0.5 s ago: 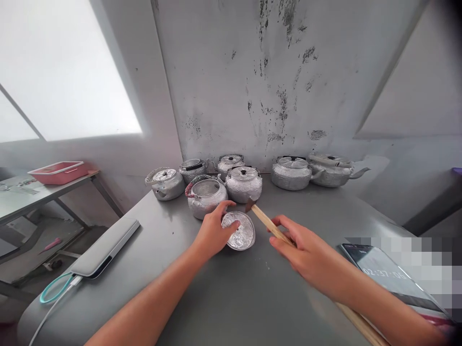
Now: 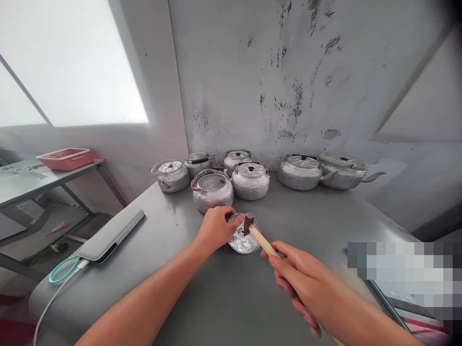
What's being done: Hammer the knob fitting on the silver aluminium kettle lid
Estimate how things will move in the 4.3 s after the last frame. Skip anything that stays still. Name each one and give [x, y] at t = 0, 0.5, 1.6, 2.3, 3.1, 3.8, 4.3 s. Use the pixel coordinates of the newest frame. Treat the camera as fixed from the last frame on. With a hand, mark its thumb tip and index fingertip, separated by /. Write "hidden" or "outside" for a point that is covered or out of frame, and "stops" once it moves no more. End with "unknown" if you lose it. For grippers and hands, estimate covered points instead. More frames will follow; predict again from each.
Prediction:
wooden-handled hammer: [283, 266] [278, 277] [278, 276] [278, 277] [302, 265] [296, 267] [289, 265]
left hand: [241, 216]/[238, 224] [243, 215]/[239, 223] [241, 222]/[237, 225] [240, 221]/[236, 224] [235, 239]/[250, 209] [253, 263]/[251, 210] [257, 262]/[250, 215]
right hand: [269, 251]/[282, 276] [269, 260]/[272, 288] [271, 258]/[263, 271] [271, 259]/[262, 268] [292, 244]/[285, 239] [287, 245]/[279, 241] [276, 252]/[269, 244]

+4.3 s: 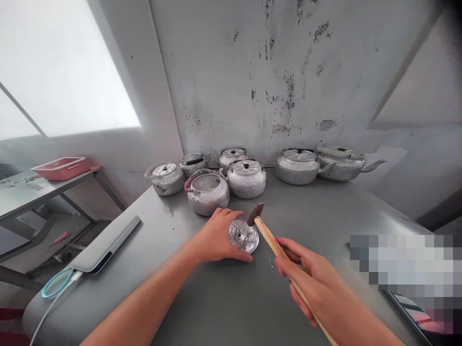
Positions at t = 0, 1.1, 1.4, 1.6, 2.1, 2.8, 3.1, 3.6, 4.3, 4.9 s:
left hand: [255, 263]/[246, 214] [258, 272]/[247, 224] [259, 272]/[249, 229] [259, 271]/[249, 232] [259, 271]/[248, 229] [258, 273]/[248, 227] [254, 268]/[251, 223] [247, 269]/[246, 220] [246, 268]/[246, 220] [250, 270]/[243, 221]
right hand: [273, 252]/[266, 244] [270, 253]/[261, 257] [273, 253]/[269, 265] [276, 258]/[283, 284] [279, 256]/[289, 285] [280, 252]/[288, 278] [280, 260]/[282, 284] [280, 261]/[276, 273] [282, 265]/[275, 272] [282, 265]/[272, 271]

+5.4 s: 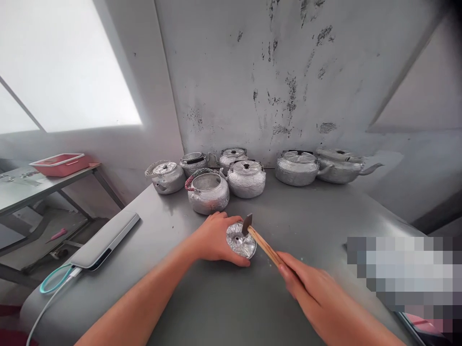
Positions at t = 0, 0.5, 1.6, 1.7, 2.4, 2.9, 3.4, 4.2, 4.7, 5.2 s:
wooden-handled hammer: [282, 266] [286, 264] [292, 257] [295, 258] [284, 266] [282, 264] [284, 261] [282, 258] [281, 264] [280, 263]
right hand: [280, 267]/[268, 268] [281, 260]/[277, 272] [284, 252]/[291, 275] [290, 246]/[295, 271] [281, 265]/[278, 276] [279, 262]/[278, 281] [280, 261]/[282, 278] [280, 261]/[279, 279] [279, 263]/[275, 275] [277, 263]/[271, 274]

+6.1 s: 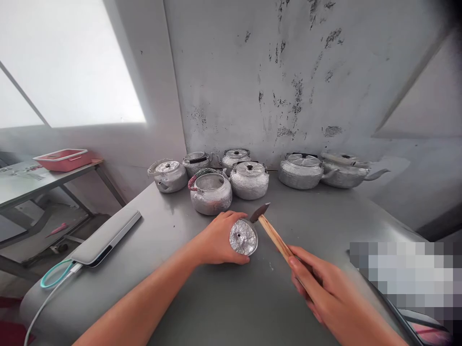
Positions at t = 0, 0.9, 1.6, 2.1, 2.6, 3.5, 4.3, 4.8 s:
wooden-handled hammer: [292, 260] [285, 270] [282, 269] [281, 270] [282, 270] [288, 264] [289, 264] [293, 264]
left hand: [250, 262]/[250, 217] [248, 258]/[246, 215] [254, 260]/[243, 216] [255, 259]/[244, 219] [256, 260]/[244, 220] [255, 260]/[242, 217] [254, 260]/[242, 216] [243, 251]/[241, 207]
right hand: [287, 259]/[291, 281] [281, 265]/[286, 291] [279, 268]/[282, 294] [278, 270]/[282, 295] [279, 269]/[287, 295] [284, 263]/[289, 289] [287, 261]/[297, 288] [290, 259]/[289, 278]

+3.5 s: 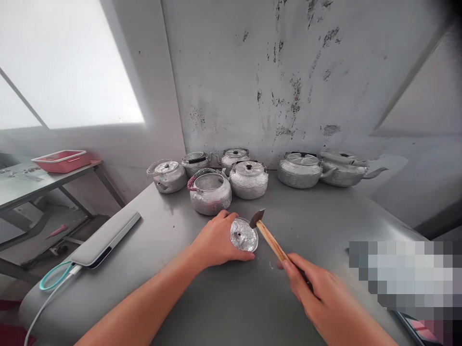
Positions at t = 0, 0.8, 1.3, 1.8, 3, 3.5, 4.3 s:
wooden-handled hammer: [287, 263] [288, 263] [292, 262] [287, 265] [280, 272] [279, 270] [287, 263]
left hand: [255, 259]/[241, 216] [254, 259]/[242, 216] [243, 250]/[240, 206] [242, 252]/[242, 209] [249, 254]/[243, 214] stops
right hand: [283, 262]/[289, 288] [287, 260]/[297, 286] [290, 258]/[288, 277] [279, 261]/[287, 286] [275, 267]/[289, 296] [276, 268]/[290, 297] [281, 262]/[291, 289]

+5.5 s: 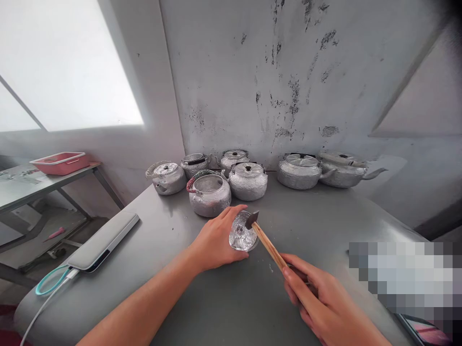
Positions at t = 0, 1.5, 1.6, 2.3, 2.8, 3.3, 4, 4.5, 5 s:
silver aluminium kettle lid: [243, 232] [241, 235] [240, 234] [240, 237] [238, 242] stops
wooden-handled hammer: [285, 269] [298, 260] [298, 260] [298, 261] [291, 267] [279, 275] stops
left hand: [249, 255]/[249, 208] [241, 236]/[245, 219] [241, 235]/[245, 223] [239, 235]/[242, 220] [240, 236]/[244, 219] [250, 270]/[249, 220] [248, 266]/[248, 221] stops
right hand: [280, 264]/[281, 285] [294, 259]/[296, 281] [294, 259]/[297, 281] [295, 259]/[294, 272] [283, 262]/[285, 257] [273, 271]/[286, 299] [270, 275]/[285, 303] stops

